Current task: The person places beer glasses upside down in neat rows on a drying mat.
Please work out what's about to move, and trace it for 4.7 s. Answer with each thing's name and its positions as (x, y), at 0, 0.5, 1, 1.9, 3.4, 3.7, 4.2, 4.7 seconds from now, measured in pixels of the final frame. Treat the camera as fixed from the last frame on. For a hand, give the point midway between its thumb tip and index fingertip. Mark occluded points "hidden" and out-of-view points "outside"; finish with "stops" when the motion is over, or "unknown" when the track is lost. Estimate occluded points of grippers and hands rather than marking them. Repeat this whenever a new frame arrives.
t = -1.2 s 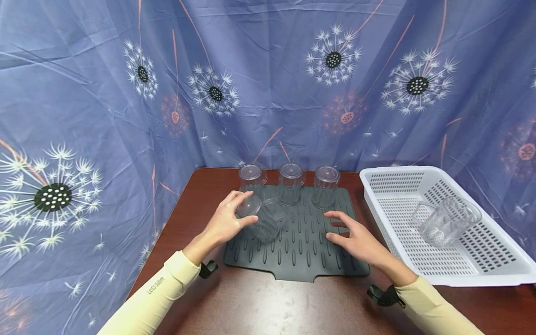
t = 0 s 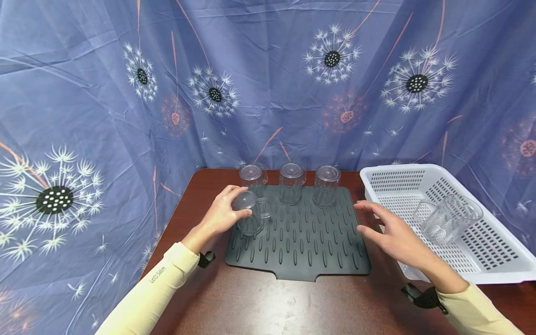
left hand: (254, 200) (255, 201) (258, 201) (282, 218) (294, 255) stops
right hand: (360, 218) (390, 203) (405, 197) (429, 187) (448, 192) (449, 195) (447, 201) (446, 203)

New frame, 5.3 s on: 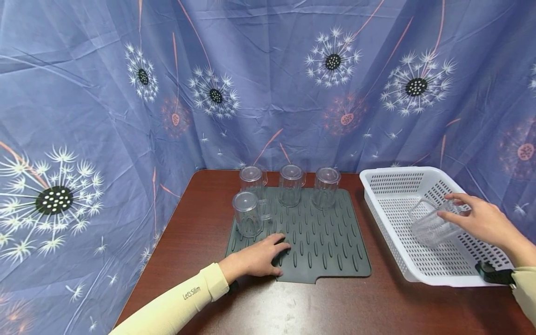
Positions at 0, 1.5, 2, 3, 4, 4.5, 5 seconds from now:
clear beer glass with handle: (439, 224) (414, 200) (401, 201) (355, 214) (319, 232) (311, 232) (307, 227)
left hand: (292, 260) (292, 259) (293, 257) (294, 248) (296, 232) (299, 229) (298, 222)
right hand: (448, 206) (439, 184) (427, 187) (379, 200) (340, 216) (335, 218) (332, 218)

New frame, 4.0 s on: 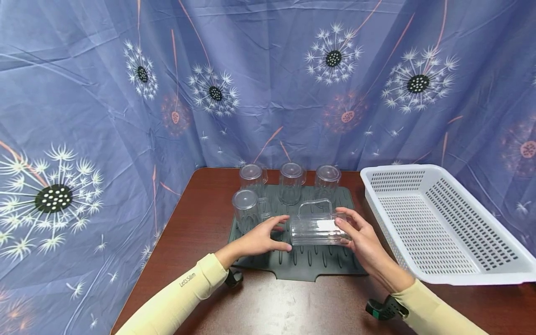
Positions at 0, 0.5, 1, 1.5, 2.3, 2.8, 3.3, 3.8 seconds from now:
clear beer glass with handle: (319, 230) (311, 230) (307, 225) (303, 222) (296, 217) stops
left hand: (296, 231) (299, 228) (297, 220) (299, 212) (303, 207) (304, 206) (306, 206) (309, 206)
right hand: (340, 215) (335, 216) (332, 217) (331, 221) (338, 222) (337, 225) unknown

